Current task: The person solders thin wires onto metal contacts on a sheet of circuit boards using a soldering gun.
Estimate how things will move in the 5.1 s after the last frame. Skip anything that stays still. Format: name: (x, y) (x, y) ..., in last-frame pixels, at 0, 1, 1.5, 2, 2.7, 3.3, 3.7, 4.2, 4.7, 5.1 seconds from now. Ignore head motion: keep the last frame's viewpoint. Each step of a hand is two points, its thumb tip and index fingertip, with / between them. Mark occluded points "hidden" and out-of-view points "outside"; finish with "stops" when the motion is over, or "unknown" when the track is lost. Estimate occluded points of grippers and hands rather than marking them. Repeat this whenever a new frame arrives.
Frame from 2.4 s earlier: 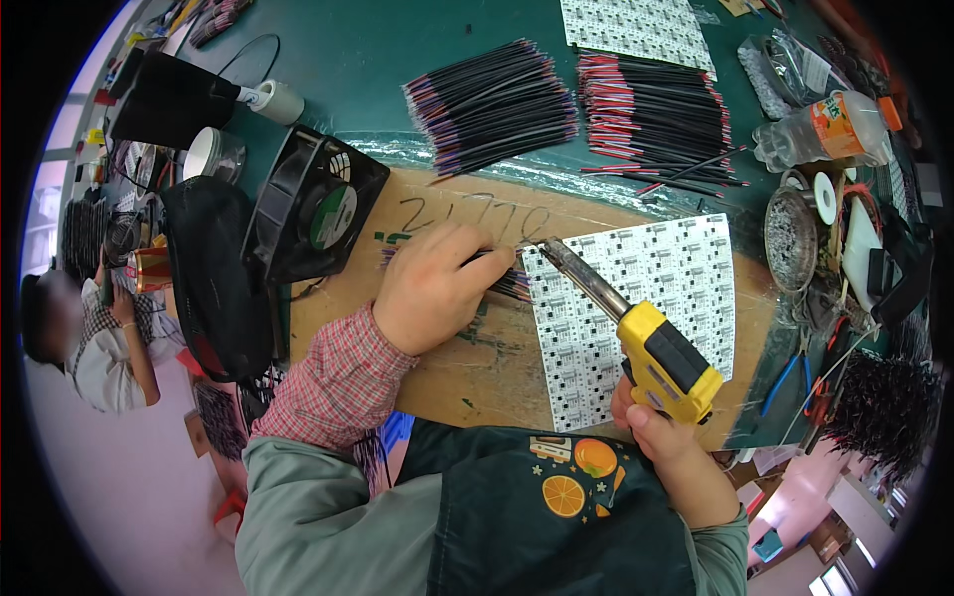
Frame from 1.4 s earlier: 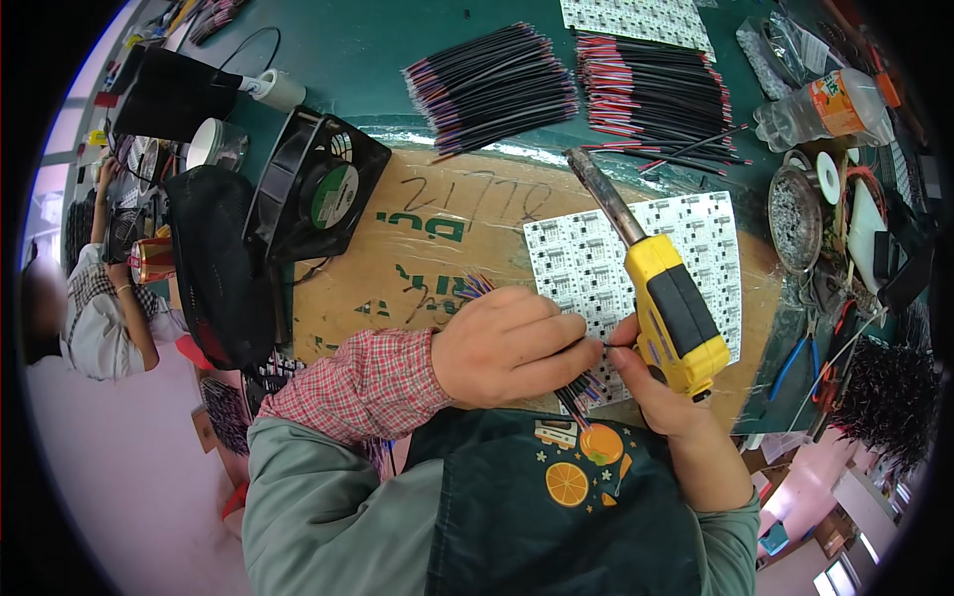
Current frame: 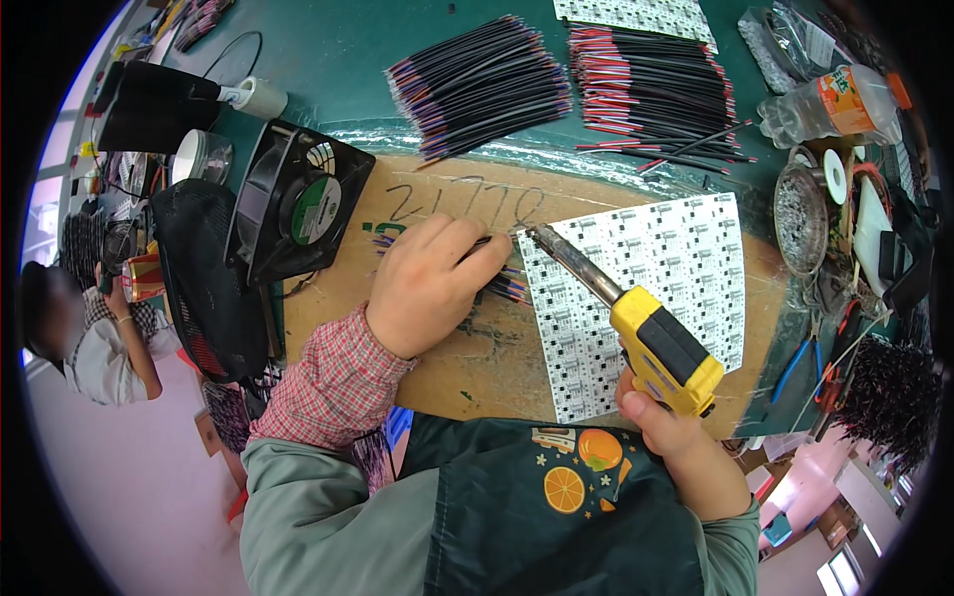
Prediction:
yellow soldering gun: (653, 338) (644, 334) (655, 353) (649, 342) (657, 341) (662, 339) (657, 369) stops
handful of black wires with purple tips: (455, 268) (458, 269) (458, 269) (456, 263) (456, 265) (471, 314) (467, 281) (460, 285) (448, 315) (416, 350)
left hand: (461, 266)/(503, 240) (479, 263)/(504, 243) (474, 263)/(505, 240) (479, 266)/(504, 246) (483, 265)/(505, 246) (496, 300)/(525, 265) (489, 289)/(506, 271) (480, 291)/(503, 269) (477, 301)/(490, 278) (449, 367)/(428, 322)
right hand: (617, 403)/(620, 378) (615, 393)/(618, 369) (617, 410)/(618, 385) (614, 403)/(620, 357) (620, 402)/(623, 363) (621, 401)/(630, 336) (614, 424)/(618, 404) (614, 429)/(617, 397) (614, 427)/(619, 401) (615, 422)/(619, 399)

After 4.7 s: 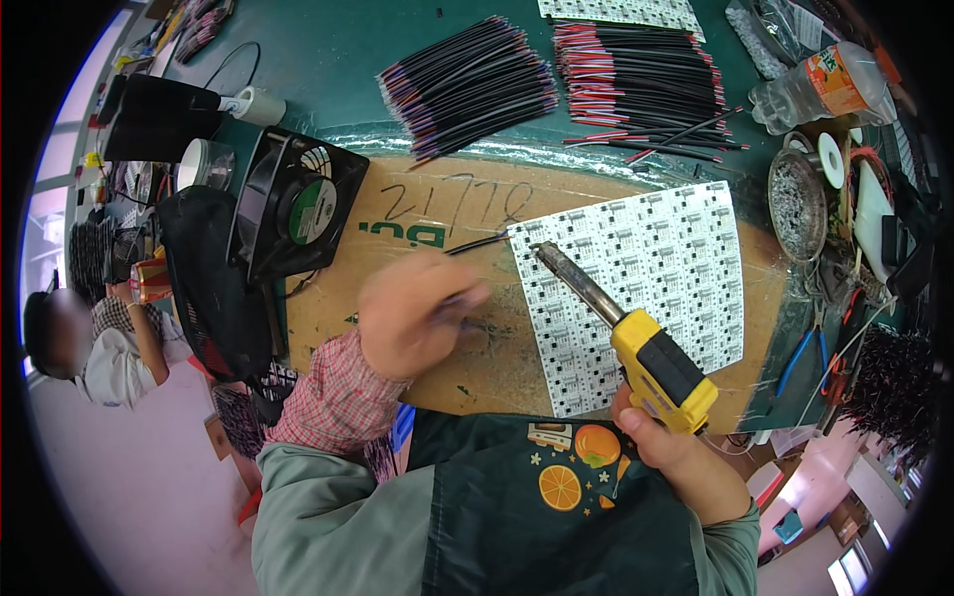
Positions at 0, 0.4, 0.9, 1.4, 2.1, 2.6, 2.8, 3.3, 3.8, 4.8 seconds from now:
handful of black wires with purple tips: (440, 310) (403, 342) (454, 313) (456, 287) stops
left hand: (468, 295)/(478, 272) (436, 358)/(414, 315) (468, 291)/(498, 260) (474, 280)/(500, 254) (468, 284)/(504, 253) (472, 282)/(503, 255) (470, 282)/(505, 256) (480, 282)/(500, 261) (476, 286)/(507, 263) (487, 296)/(508, 273)
right hand: (612, 421)/(617, 395) (613, 415)/(617, 393) (610, 417)/(616, 394) (608, 416)/(616, 384) (613, 412)/(617, 371) (616, 416)/(618, 397) (617, 418)/(618, 410) (615, 419)/(619, 372) (617, 420)/(618, 405) (626, 421)/(624, 410)

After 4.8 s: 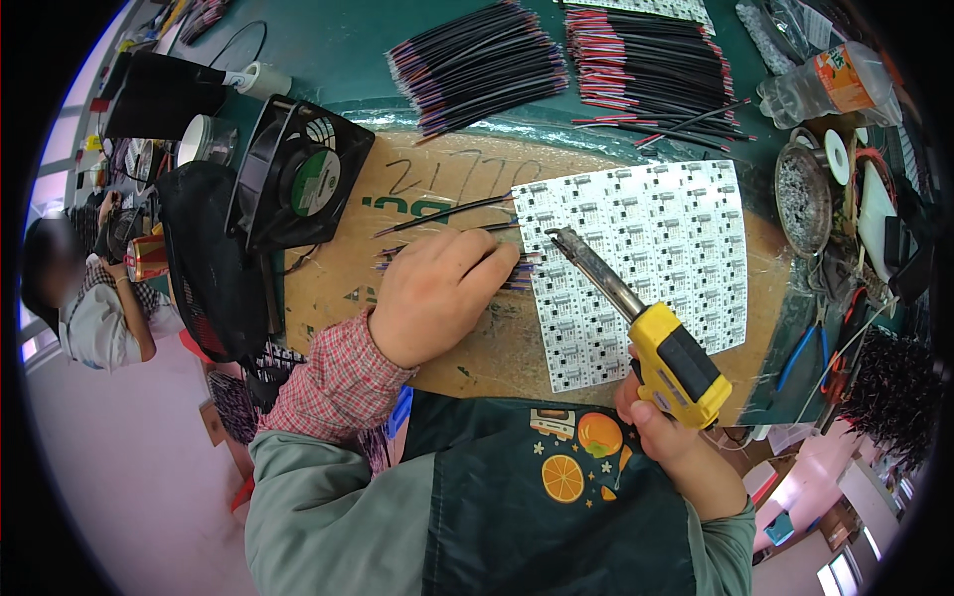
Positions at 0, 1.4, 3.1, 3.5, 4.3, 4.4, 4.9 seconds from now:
yellow soldering gun: (668, 353) (660, 365) (666, 371) (656, 377) (657, 383) stops
handful of black wires with purple tips: (459, 267) (457, 271) (455, 288) stops
left hand: (491, 274)/(513, 250) (482, 277)/(506, 255) (480, 296)/(517, 266) (486, 296)/(512, 276) stops
right hand: (629, 409)/(627, 397) (619, 418)/(623, 398) (626, 424)/(626, 407) (622, 427)/(628, 408) (622, 432)/(628, 419) stops

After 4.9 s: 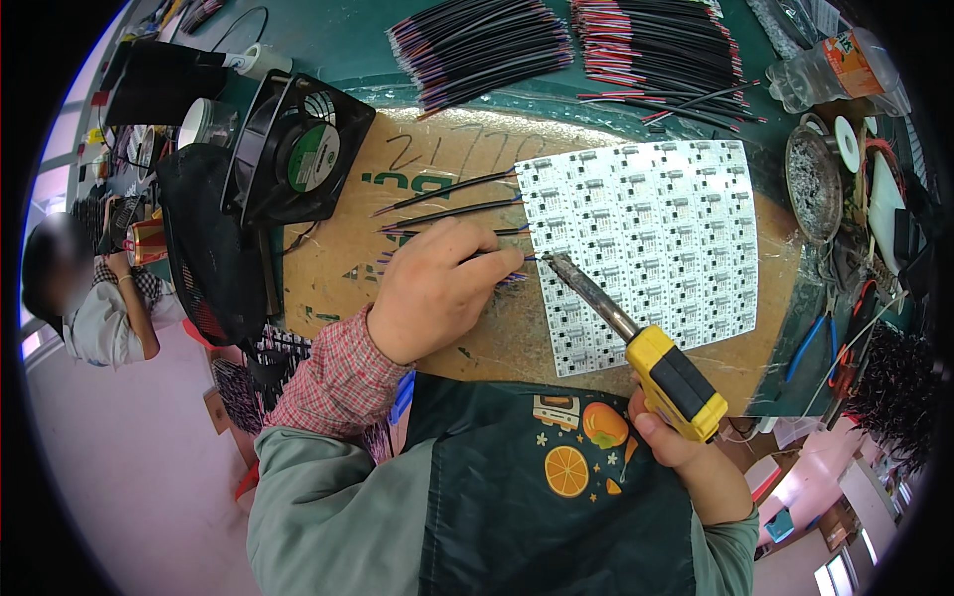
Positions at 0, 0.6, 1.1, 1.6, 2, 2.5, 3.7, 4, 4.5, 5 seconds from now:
yellow soldering gun: (665, 374) (677, 369) (679, 337) (667, 372) (662, 368) (666, 371) (662, 372) (673, 374) (678, 383) (671, 384)
white circuit board sheet: (639, 250) (639, 250) (640, 229) stops
handful of black wires with purple tips: (453, 270) (453, 272) (473, 303) (459, 279) (464, 284) (463, 284) (460, 278) (462, 276) (472, 303) (472, 297)
thin black wire: (484, 256) (484, 262) (460, 237) stops
left hand: (488, 274)/(514, 260) (490, 279)/(517, 259) (498, 299)/(531, 268) (488, 279)/(523, 254) (491, 283)/(525, 256) (498, 282)/(524, 255) (494, 280)/(523, 260) (500, 283)/(523, 261) (492, 318)/(526, 288) (498, 307)/(529, 283)
right hand: (627, 422)/(635, 411) (632, 420)/(635, 404) (633, 400)/(627, 335) (628, 427)/(636, 411) (628, 418)/(635, 402) (629, 421)/(635, 403) (629, 421)/(639, 406) (634, 424)/(640, 412) (638, 431)/(642, 416) (635, 435)/(640, 419)

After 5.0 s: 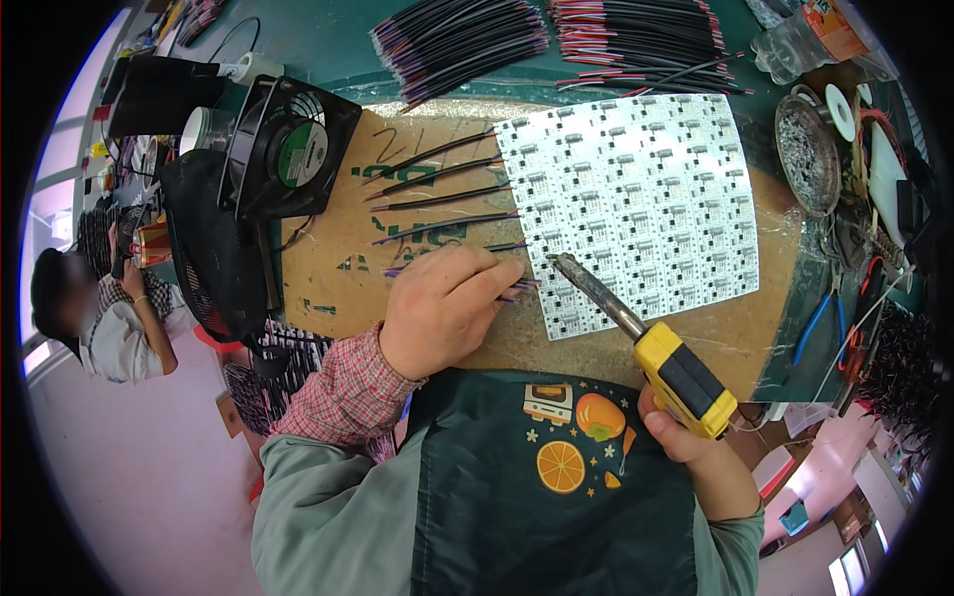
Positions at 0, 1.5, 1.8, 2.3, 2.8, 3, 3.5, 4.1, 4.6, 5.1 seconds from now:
yellow soldering gun: (672, 370) (670, 377) (667, 375) (673, 376) (681, 384) (678, 388) (664, 388) stops
handful of black wires with purple tips: (462, 283) (461, 280) (461, 279) (460, 278) (462, 315) (460, 319) (466, 313) stops
left hand: (489, 293)/(518, 266) (500, 285)/(514, 267) (500, 286)/(516, 271) (505, 286)/(516, 272) (498, 313)/(515, 296) (508, 318)/(520, 303) (515, 313)/(520, 300) stops

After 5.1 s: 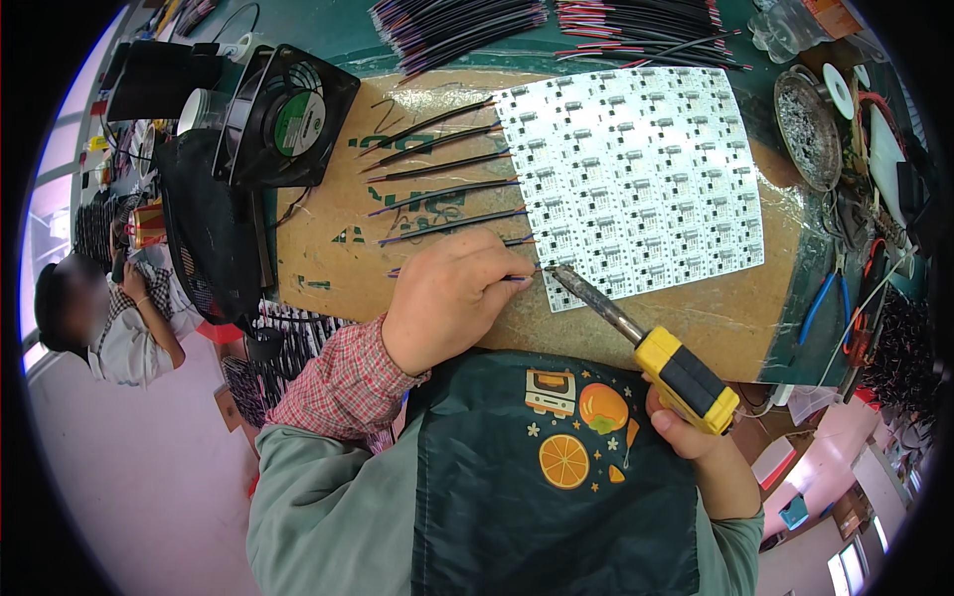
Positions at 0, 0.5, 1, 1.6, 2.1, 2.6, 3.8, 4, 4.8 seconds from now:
yellow soldering gun: (674, 371) (687, 372) (682, 386) (671, 384) (679, 387) (672, 389) (776, 315) (775, 312) (765, 303)
thin black wire: hidden hidden (483, 300) (484, 296) (482, 296) (482, 293) (470, 322) stops
left hand: (518, 283)/(520, 273) (516, 289)/(518, 263) (507, 314)/(530, 299) (515, 310)/(533, 295) (515, 309)/(533, 295) (516, 311)/(533, 297) (598, 177)/(600, 144) (660, 74)/(658, 50) (628, 10)/outside
right hand: (645, 420)/(650, 398) (651, 424)/(658, 395) (653, 429)/(657, 414) (644, 428)/(649, 404) (649, 432)/(653, 420) (649, 432)/(649, 405) (740, 361)/(738, 291) (740, 358)/(737, 291) (733, 352)/(728, 286)

